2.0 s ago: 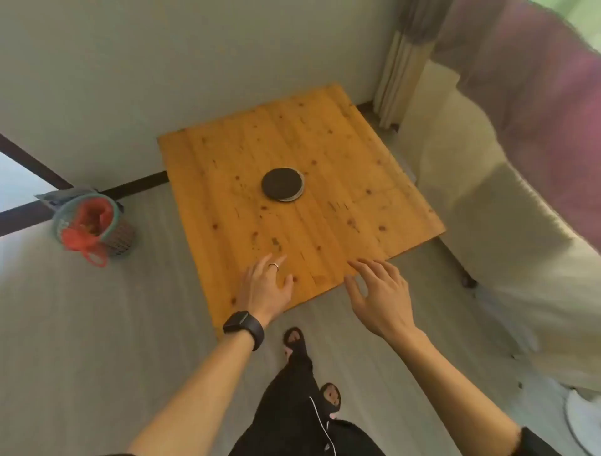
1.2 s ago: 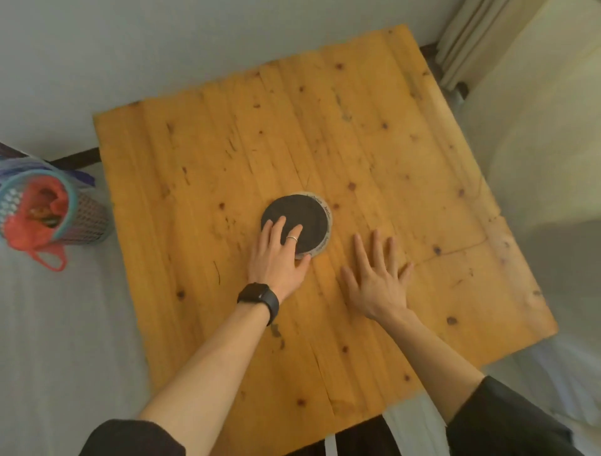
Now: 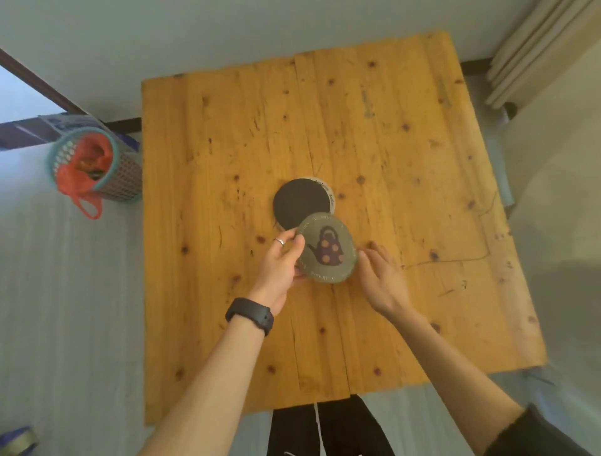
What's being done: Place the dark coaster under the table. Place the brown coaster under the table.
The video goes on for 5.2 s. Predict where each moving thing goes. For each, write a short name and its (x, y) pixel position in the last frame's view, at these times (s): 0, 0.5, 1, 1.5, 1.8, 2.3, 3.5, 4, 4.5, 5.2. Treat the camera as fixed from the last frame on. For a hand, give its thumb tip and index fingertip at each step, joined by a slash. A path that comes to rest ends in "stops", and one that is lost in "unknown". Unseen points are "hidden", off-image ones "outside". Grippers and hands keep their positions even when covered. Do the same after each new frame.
dark green coaster with polka-dot teapot: (326, 247) (330, 330) (342, 350) stops
brown coaster with steaming cup: (300, 201) (300, 201) (300, 201) (300, 201) (300, 201) (300, 201) (358, 307) (558, 371) outside outside
left hand: (303, 235)/(304, 228) (307, 329)/(302, 315) (315, 344)/(309, 348) (321, 352)/(314, 326) (320, 356)/(315, 325) (284, 250)/(262, 221) (346, 267)/(348, 289) (520, 353)/(506, 336) outside (583, 226)/(551, 224)
right hand: (361, 251)/(355, 248) (355, 320)/(357, 312) (365, 342)/(370, 342) (364, 342)/(373, 338) (367, 347)/(366, 333) (321, 227)/(341, 211) (373, 332)/(364, 317) outside outside outside

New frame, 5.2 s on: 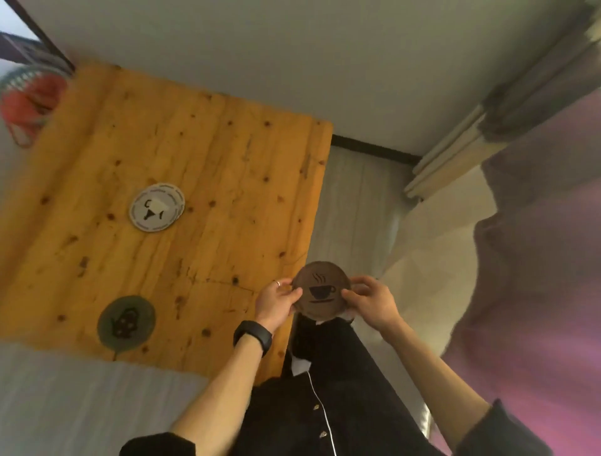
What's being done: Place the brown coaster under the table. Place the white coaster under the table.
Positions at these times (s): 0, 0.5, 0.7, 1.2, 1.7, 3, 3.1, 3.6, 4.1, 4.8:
brown coaster with steaming cup: (321, 291) (297, 217) (298, 206) (288, 223) (279, 221) stops
white coaster with teapot: (154, 209) (154, 209) (154, 209) (154, 209) (154, 209) (154, 209) (154, 209) (154, 209) (147, 210) (319, 150)
left hand: (300, 289)/(293, 282) (287, 229)/(285, 238) (291, 221)/(290, 228) (280, 238)/(282, 244) (269, 234)/(271, 239) (266, 237)/(261, 242) (249, 239)/(245, 243) (187, 228)/(160, 238) (187, 230)/(160, 239) (305, 149)/(300, 161)
right hand: (344, 291)/(347, 285) (305, 204)/(303, 198) (299, 191)/(297, 186) (291, 204)/(291, 202) (283, 203)/(284, 202) (284, 210)/(281, 210) (279, 210)/(278, 209) (164, 200)/(152, 181) (156, 204)/(144, 202) (326, 139)/(327, 133)

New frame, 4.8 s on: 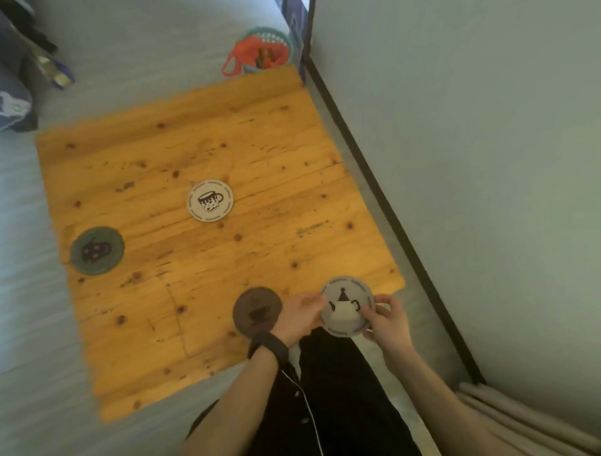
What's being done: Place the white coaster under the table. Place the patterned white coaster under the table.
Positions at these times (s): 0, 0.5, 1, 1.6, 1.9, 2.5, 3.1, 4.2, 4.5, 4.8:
white coaster with teapot: (347, 306) (444, 279) (464, 232) (357, 162) (316, 167) (310, 170) stops
white coaster with patterned mug: (210, 200) (210, 200) (210, 200) (210, 200) (210, 200) (210, 200) (210, 200) (213, 197) (261, 149) (312, 96)
left hand: (326, 296)/(320, 295) (433, 269)/(423, 260) (456, 229)/(443, 225) (349, 172)/(341, 184) (316, 181)/(316, 191) (312, 184)/(318, 190) (314, 188)/(308, 197) (247, 201)/(229, 221) (253, 179)/(255, 191) (295, 101)/(293, 115)
right hand: (362, 305)/(370, 302) (461, 286)/(470, 286) (478, 232)/(483, 227) (365, 150)/(367, 142) (316, 151)/(314, 146) (303, 155)/(301, 152) (302, 156)/(297, 155) (219, 192)/(207, 186) (260, 145)/(246, 147) (310, 93)/(299, 95)

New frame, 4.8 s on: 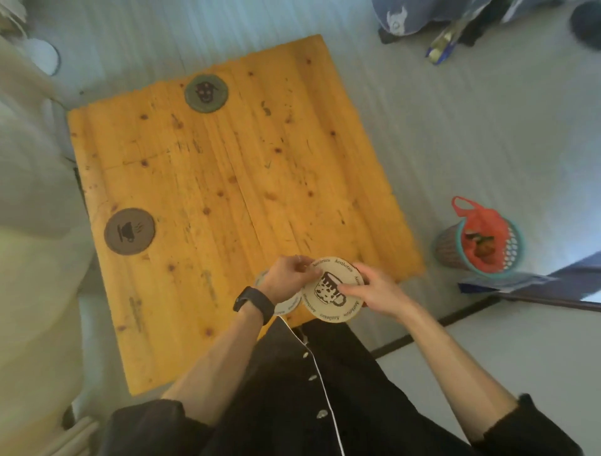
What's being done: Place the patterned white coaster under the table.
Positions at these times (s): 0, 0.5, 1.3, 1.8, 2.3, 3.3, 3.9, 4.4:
white coaster with patterned mug: (333, 289) (423, 254) (441, 183) (374, 140) (346, 146) (345, 155) stops
left hand: (322, 267)/(316, 266) (409, 246)/(397, 244) (428, 192)/(420, 199) (364, 155)/(362, 164) (346, 163)/(347, 167) (346, 171)/(343, 180) (348, 169)/(338, 179) (315, 173)/(296, 190)
right hand: (335, 286)/(334, 272) (446, 254)/(449, 246) (452, 168)/(449, 161) (374, 123)/(373, 116) (340, 134)/(337, 129) (338, 141)/(330, 139) (338, 140)/(328, 141) (307, 144)/(285, 145)

